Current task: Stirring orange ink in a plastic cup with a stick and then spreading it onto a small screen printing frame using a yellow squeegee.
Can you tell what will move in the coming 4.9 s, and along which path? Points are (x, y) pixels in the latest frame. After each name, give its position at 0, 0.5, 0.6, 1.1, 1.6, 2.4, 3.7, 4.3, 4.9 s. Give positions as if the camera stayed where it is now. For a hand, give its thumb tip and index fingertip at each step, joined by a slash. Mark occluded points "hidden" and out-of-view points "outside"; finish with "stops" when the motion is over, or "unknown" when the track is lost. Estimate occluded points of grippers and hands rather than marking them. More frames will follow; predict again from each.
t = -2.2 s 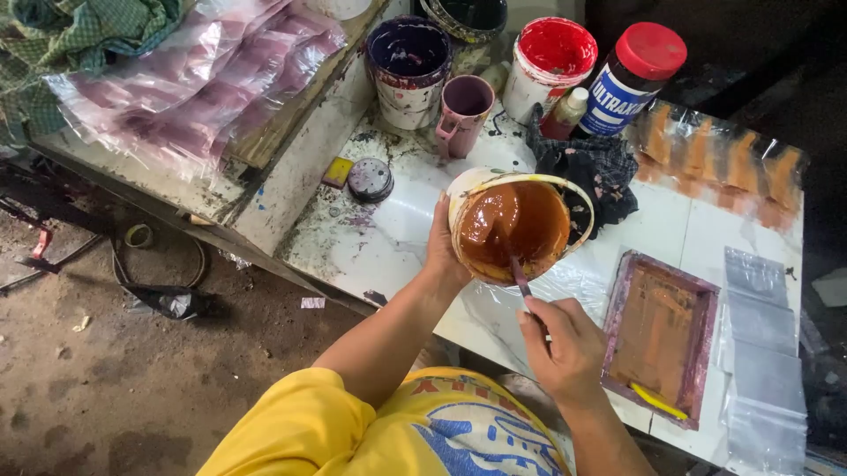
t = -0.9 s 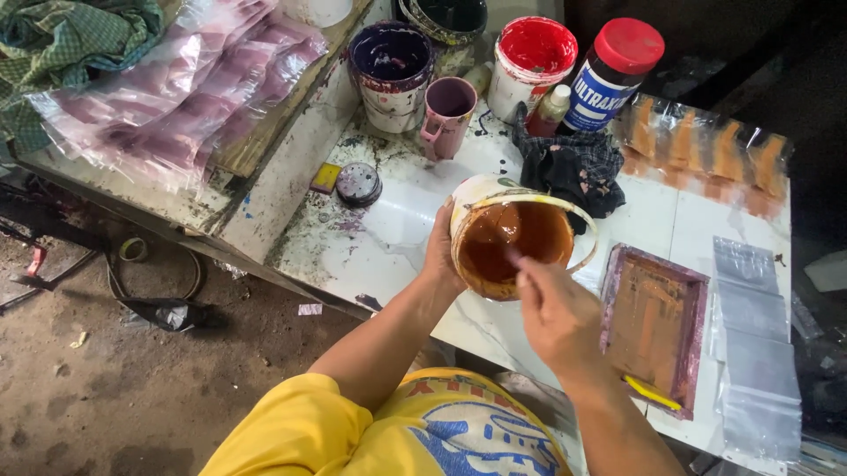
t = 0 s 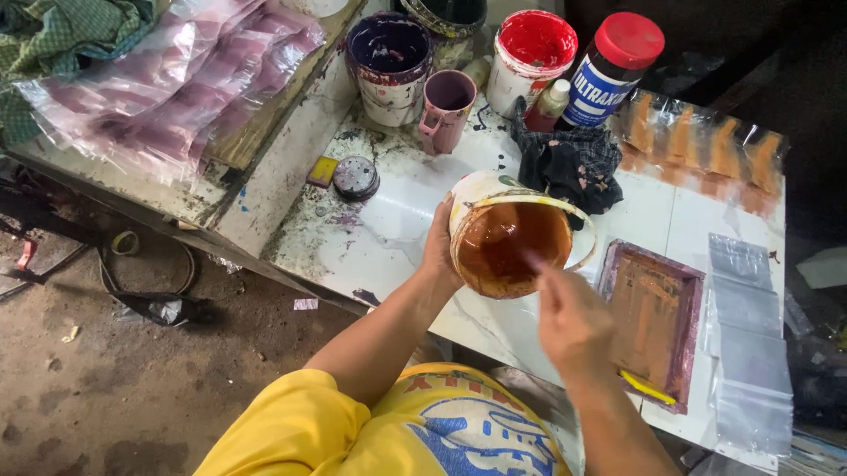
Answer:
pink stirring stick: (536, 262) (550, 265) (519, 272) (519, 284) (528, 286) (513, 286) (526, 292) (556, 278) (529, 299)
left hand: (458, 189)/(462, 186) (460, 186)/(462, 183) (461, 190)/(462, 187) (468, 191)/(483, 191) (465, 196)/(488, 192) (466, 191)/(491, 194) (465, 196)/(485, 187) (467, 194)/(473, 190) (465, 198)/(486, 190)
right hand: (540, 278)/(538, 273) (555, 283)/(556, 277) (523, 292)/(521, 291) (515, 293)/(515, 297) (528, 306)/(526, 301) (510, 292)/(507, 287) (533, 306)/(530, 295) (568, 293)/(563, 287) (538, 311)/(537, 299)

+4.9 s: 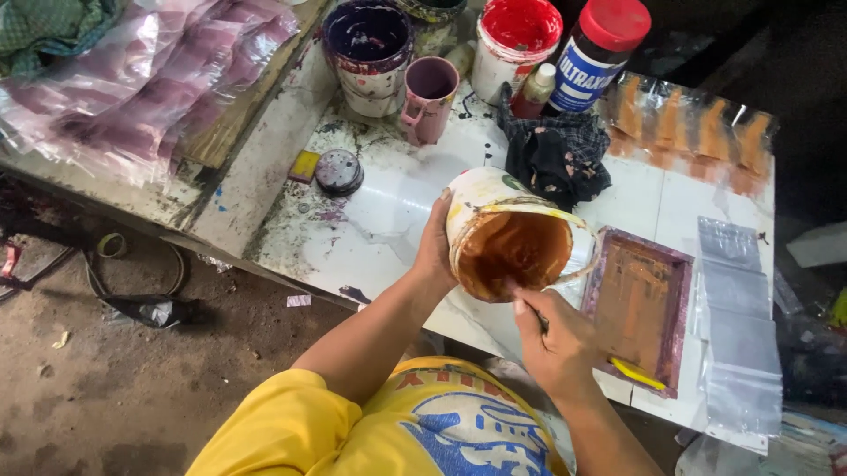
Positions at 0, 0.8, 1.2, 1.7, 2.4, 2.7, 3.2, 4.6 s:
pink stirring stick: (516, 290) (518, 292) (526, 292) (522, 292) (531, 288) (553, 273) (532, 282) (558, 265)
left hand: (449, 189)/(470, 179) (452, 190)/(474, 178) (453, 188)/(478, 179) (454, 186)/(476, 176) (455, 189)/(484, 194) (453, 191)/(484, 197) (458, 189)/(481, 187) (458, 186)/(489, 193)
right hand: (525, 301)/(524, 290) (525, 311)/(525, 297) (529, 311)/(529, 297) (535, 317)/(534, 302) (530, 304)/(531, 292) (550, 293)/(555, 282) (534, 296)/(536, 283) (567, 298)/(566, 275)

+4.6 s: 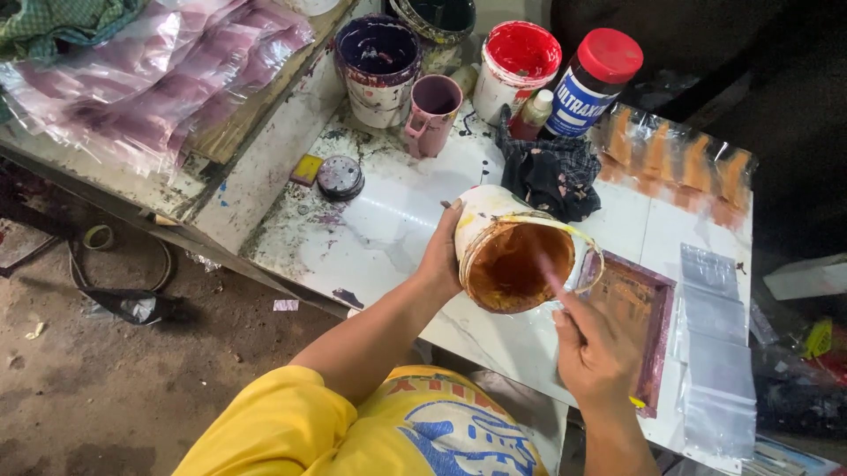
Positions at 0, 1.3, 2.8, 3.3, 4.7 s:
pink stirring stick: (552, 279) (554, 285) (518, 302) (543, 289) (530, 303)
right hand: (559, 311)/(559, 289) (563, 311)/(566, 298) (537, 323)/(530, 312) (550, 310)/(554, 299) (532, 324)/(533, 311)

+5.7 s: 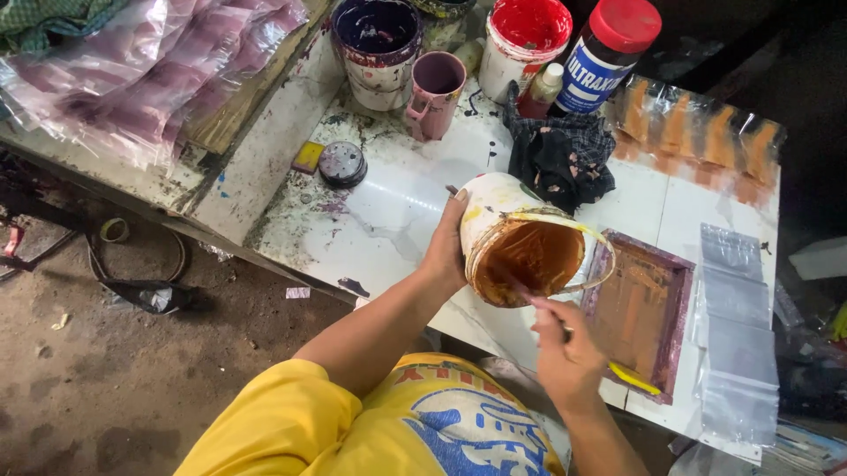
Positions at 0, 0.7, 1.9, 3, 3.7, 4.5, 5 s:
pink stirring stick: (529, 295) (564, 278) (534, 295) (532, 295) (535, 298) stops
left hand: (463, 192)/(486, 187) (462, 190)/(485, 182) (469, 195)/(488, 189) (464, 191)/(484, 182) (472, 193)/(492, 189) (469, 195)/(492, 204) (470, 192)/(492, 202)
right hand: (543, 321)/(541, 306) (565, 325)/(572, 307) (545, 313)/(542, 300) (560, 329)/(556, 315) (545, 319)/(543, 303) (552, 304)/(553, 297) (542, 315)/(545, 303)

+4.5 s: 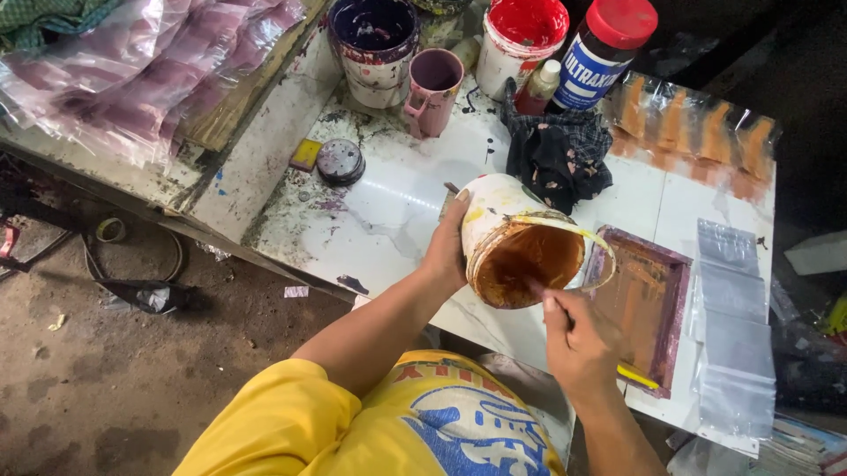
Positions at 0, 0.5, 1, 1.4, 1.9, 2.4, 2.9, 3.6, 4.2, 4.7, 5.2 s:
pink stirring stick: (540, 290) (539, 291) (534, 293) (534, 290) (546, 289) (543, 294) (538, 288) (568, 273) (541, 290) (530, 295) (521, 296)
left hand: (467, 192)/(490, 201) (469, 190)/(491, 200) (469, 189)/(492, 201) (462, 190)/(489, 203) (465, 190)/(493, 200) (466, 191)/(492, 205) (467, 193)/(492, 201) (461, 189)/(481, 180) (466, 192)/(494, 199) (463, 193)/(495, 203) (465, 194)/(490, 193)
right hand: (551, 300)/(552, 293) (541, 311)/(544, 299) (538, 314)/(540, 302) (551, 306)/(549, 298) (546, 312)/(551, 303) (547, 309)/(546, 299) (543, 302)/(544, 294) (577, 304)/(580, 290) (551, 301)/(551, 292) (540, 316)/(538, 303) (525, 314)/(524, 298)

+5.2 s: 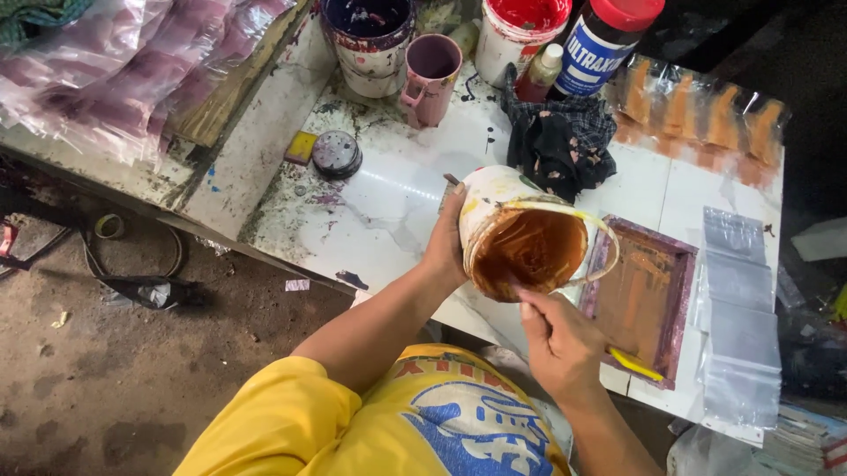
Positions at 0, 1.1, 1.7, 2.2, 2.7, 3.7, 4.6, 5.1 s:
white plastic bucket of orange ink: (521, 233) (523, 233) (525, 231) (519, 225) (518, 226) (522, 231) (523, 224) (547, 225)
pink stirring stick: (521, 290) (522, 273) (536, 275) (525, 276) (546, 270) (527, 283) (557, 279) (605, 275)
left hand: (463, 185)/(489, 183) (468, 177)/(491, 181) (476, 174)/(480, 168) (459, 168)/(475, 168) (457, 178)/(484, 178) (464, 183)/(483, 169) (460, 179)/(487, 183) (487, 178)/(510, 179)
right hand: (525, 308)/(525, 292) (525, 289)/(522, 284) (533, 283)/(531, 280) (528, 292)/(524, 288) (576, 301)/(571, 288) (549, 309)/(545, 296) (577, 309)/(575, 291) (682, 325)/(668, 324)

